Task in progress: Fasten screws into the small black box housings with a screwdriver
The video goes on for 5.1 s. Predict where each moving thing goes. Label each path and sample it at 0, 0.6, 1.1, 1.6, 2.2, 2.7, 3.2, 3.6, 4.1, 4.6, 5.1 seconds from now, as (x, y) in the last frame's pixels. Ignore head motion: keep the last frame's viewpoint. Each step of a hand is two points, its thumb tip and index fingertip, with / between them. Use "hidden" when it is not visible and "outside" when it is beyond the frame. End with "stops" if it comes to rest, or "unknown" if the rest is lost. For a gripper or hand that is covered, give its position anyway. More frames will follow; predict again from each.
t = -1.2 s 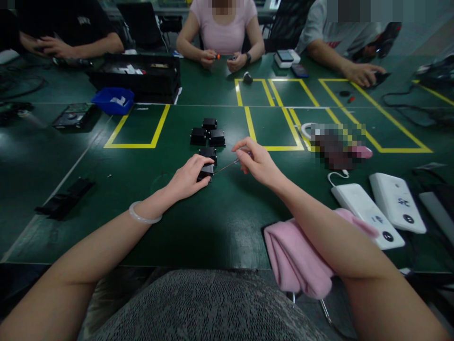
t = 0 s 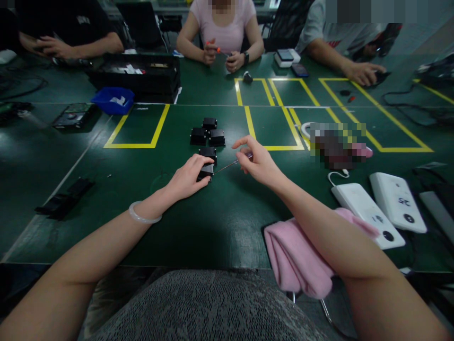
right hand: (234, 155)/(234, 150) (234, 153)/(234, 151) (233, 154)/(235, 155) (233, 153)/(236, 155) (232, 154)/(235, 152) (232, 152)/(236, 155) stops

